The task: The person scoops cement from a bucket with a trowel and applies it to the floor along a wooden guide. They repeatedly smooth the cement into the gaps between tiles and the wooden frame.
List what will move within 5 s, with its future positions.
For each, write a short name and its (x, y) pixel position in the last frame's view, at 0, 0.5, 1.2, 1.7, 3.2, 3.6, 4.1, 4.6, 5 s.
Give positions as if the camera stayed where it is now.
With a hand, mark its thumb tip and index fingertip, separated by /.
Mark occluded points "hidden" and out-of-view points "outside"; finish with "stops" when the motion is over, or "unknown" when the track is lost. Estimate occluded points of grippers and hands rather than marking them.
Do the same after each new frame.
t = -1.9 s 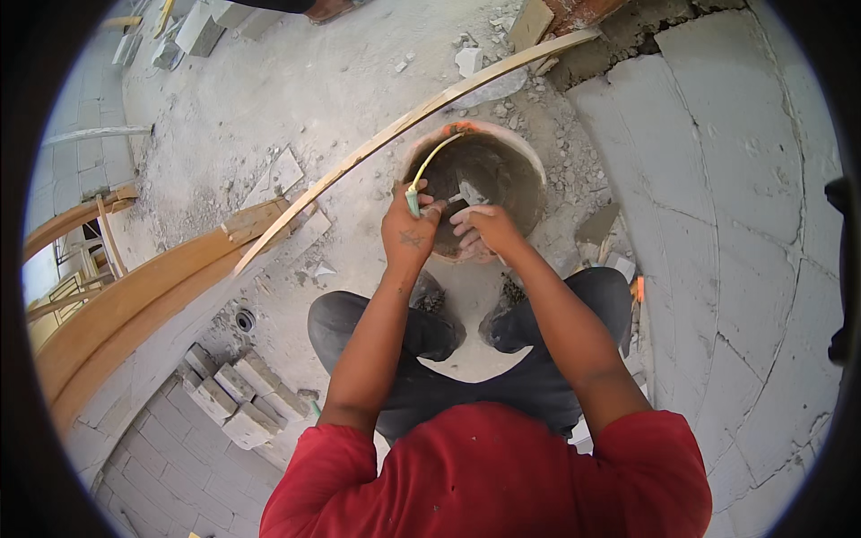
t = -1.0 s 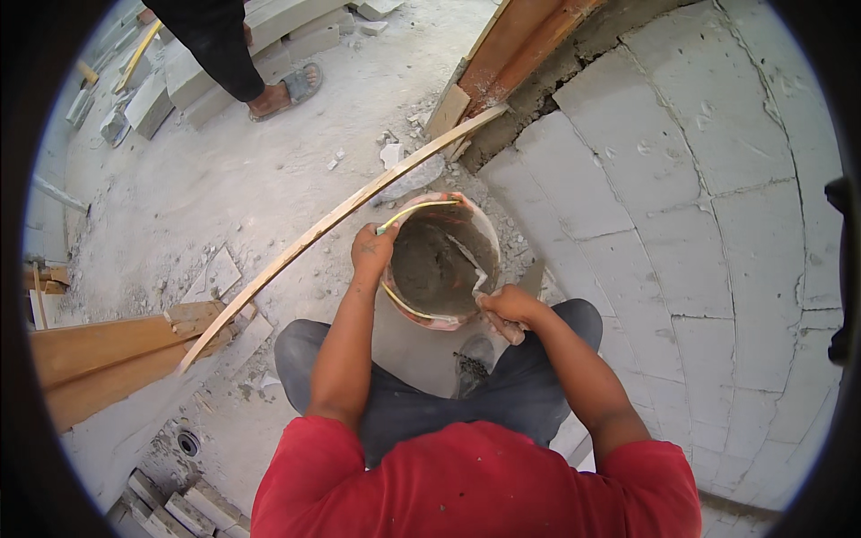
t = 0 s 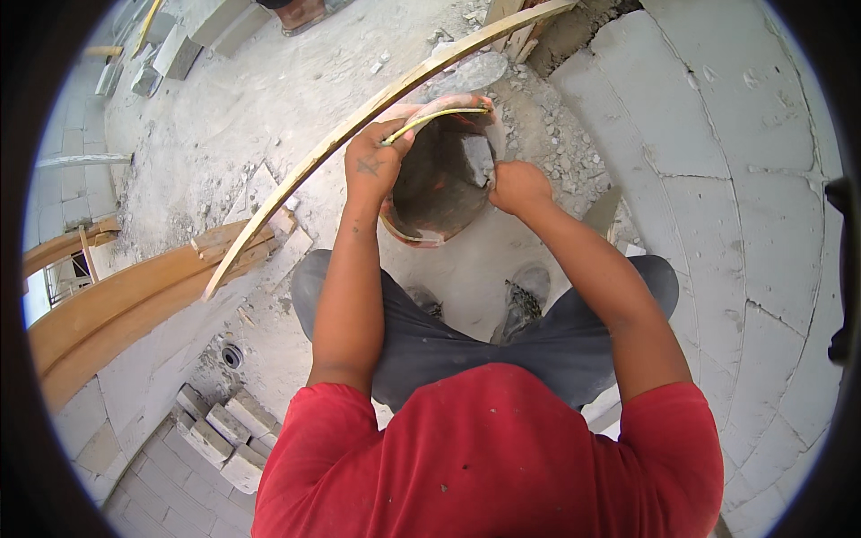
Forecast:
metal trowel with wooden handle: (479, 163) (479, 177) (499, 158) (447, 189) (492, 191) (506, 196) (536, 167) (556, 156) (685, 152)
left hand: (408, 134)/(403, 123) (421, 121)/(408, 111) (428, 117)/(420, 104) (418, 120)/(406, 116) (398, 81)/(405, 110) (404, 84)/(408, 110) (413, 102)/(409, 113) (413, 101)/(411, 111) (420, 100)/(417, 114)
right hand: (497, 191)/(503, 185) (514, 208)/(520, 198) (529, 184)/(532, 175) (467, 217)/(476, 202) (524, 237)/(535, 231) (541, 240)/(555, 236) (582, 208)/(595, 192) (623, 172)/(625, 161) (716, 200)/(722, 209)

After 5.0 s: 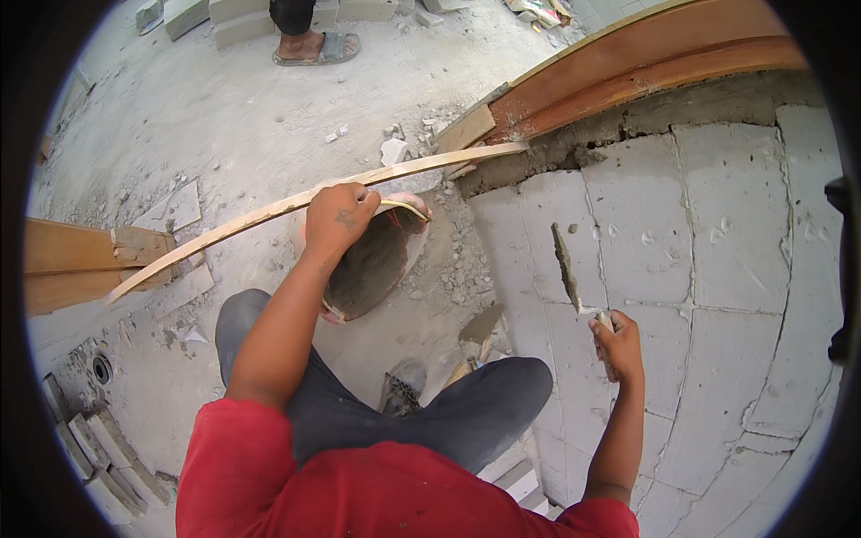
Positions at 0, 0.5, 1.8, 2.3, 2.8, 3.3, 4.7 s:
metal trowel with wooden handle: (573, 286) (538, 189) (569, 221) (542, 224) (598, 214) (470, 273) (354, 281)
right hand: (592, 325)/(596, 331) (551, 219)/(563, 216) (584, 244)/(581, 258) (569, 251)/(580, 246) (623, 243)/(637, 240) (543, 296)/(552, 277) (373, 309)/(374, 296)

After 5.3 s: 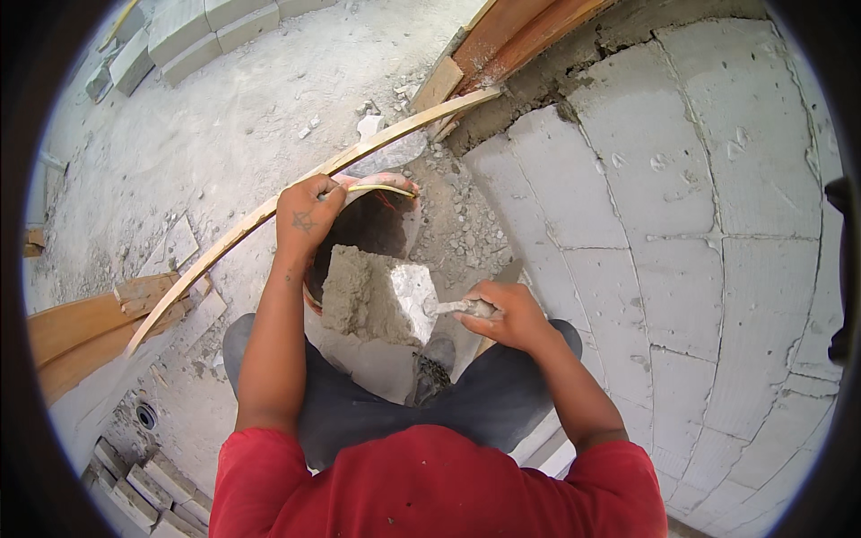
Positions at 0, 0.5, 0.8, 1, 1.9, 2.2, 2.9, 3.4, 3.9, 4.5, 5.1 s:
metal trowel with wooden handle: (401, 299) (653, 163) (531, 172) (514, 147) (533, 133) (553, 121) (556, 157) (567, 170) (553, 134) (619, 103) (603, 118)
left hand: (342, 186)/(336, 193) (345, 189)/(342, 188) (347, 190)/(347, 186) (343, 192)/(348, 185) (345, 189)/(349, 182) (346, 189)/(350, 180) (346, 189)/(349, 185) stops
right hand: (461, 321)/(469, 300) (658, 204)/(648, 207) (558, 203)/(561, 205) (538, 173)/(544, 171) (561, 156)/(564, 159) (578, 149)/(581, 150) (589, 198)/(585, 189) (592, 198)/(590, 196) (585, 157)/(598, 150) (651, 139)/(657, 135) (636, 149)/(636, 169)

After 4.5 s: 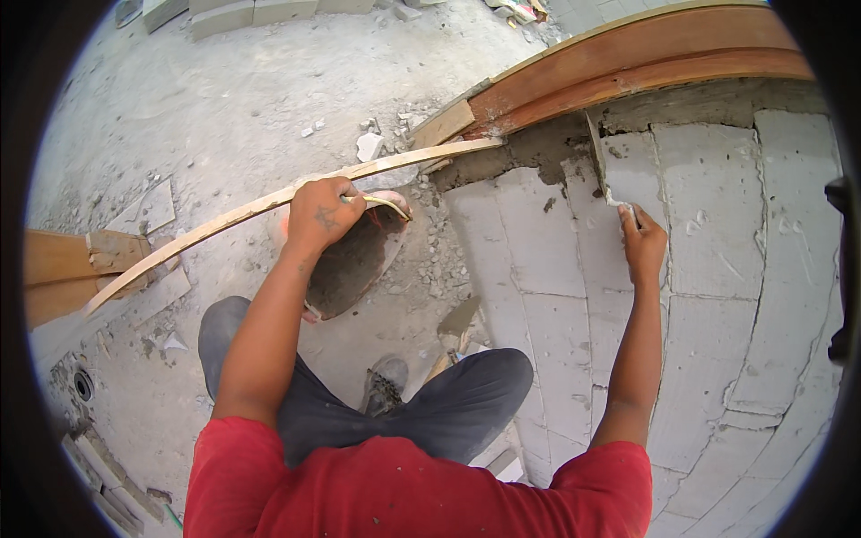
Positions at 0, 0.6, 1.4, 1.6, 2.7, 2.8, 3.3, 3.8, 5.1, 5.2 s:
metal trowel with wooden handle: (603, 175) (592, 187) (615, 159) (631, 146) (622, 202) (600, 203) (676, 159) (525, 301) (697, 171) (693, 170)
right hand: (623, 209)/(629, 206) (613, 216)/(609, 232) (657, 175)/(665, 169) (669, 157)/(677, 153) (665, 227)/(677, 239) (644, 218)/(659, 225) (714, 184)/(726, 192) (617, 283)/(621, 253) (726, 218)/(737, 208) (725, 218)/(738, 209)

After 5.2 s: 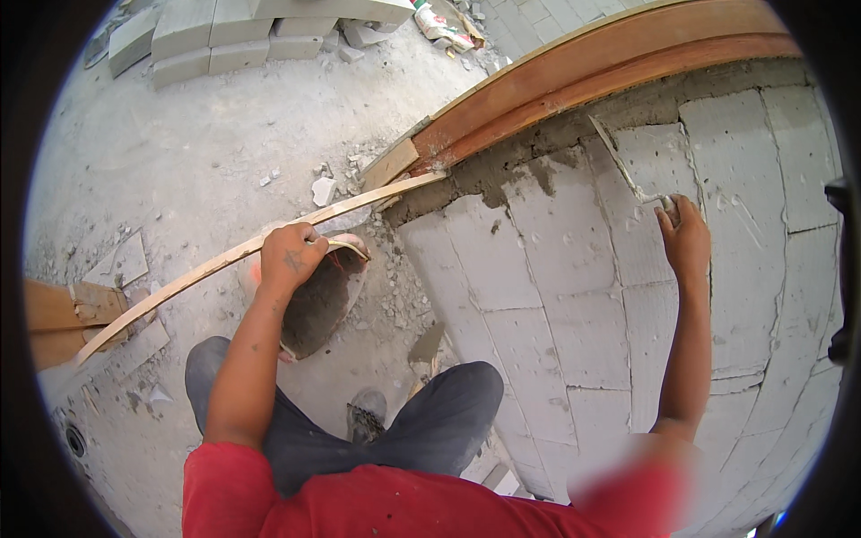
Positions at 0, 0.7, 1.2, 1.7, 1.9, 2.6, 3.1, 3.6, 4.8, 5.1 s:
metal trowel with wooden handle: (626, 172) (528, 204) (604, 223) (666, 222) (551, 239) (510, 223) (552, 180) (569, 188) (509, 197) (562, 181)
right hand: (662, 209)/(674, 198) (569, 231)/(579, 214) (583, 264)/(592, 247) (645, 261)/(635, 266) (562, 279)/(556, 285) (493, 273)/(503, 264) (535, 220)/(532, 227) (549, 239)/(547, 225) (503, 237)/(502, 235) (550, 221)/(549, 230)

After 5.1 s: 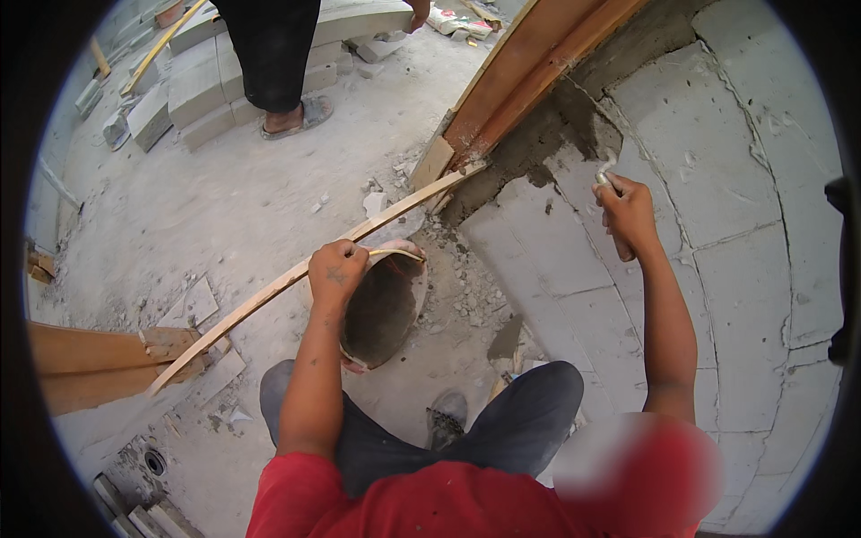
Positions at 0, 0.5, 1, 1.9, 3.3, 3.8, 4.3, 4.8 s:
metal trowel with wooden handle: (600, 141) (615, 153) (621, 140) (529, 232) (400, 310) (462, 304) (439, 275) (425, 321)
left hand: (361, 252)/(358, 254) (363, 253)/(362, 254) (362, 253)/(361, 256) (365, 250)/(360, 257) (354, 264)/(346, 265) stops
right hand: (598, 188)/(601, 199) (597, 224)/(601, 205) (596, 183)/(593, 178) (523, 277)/(515, 273) (402, 325)/(399, 338) (444, 333)/(445, 332) (410, 304)/(421, 302) (410, 360)/(419, 345)

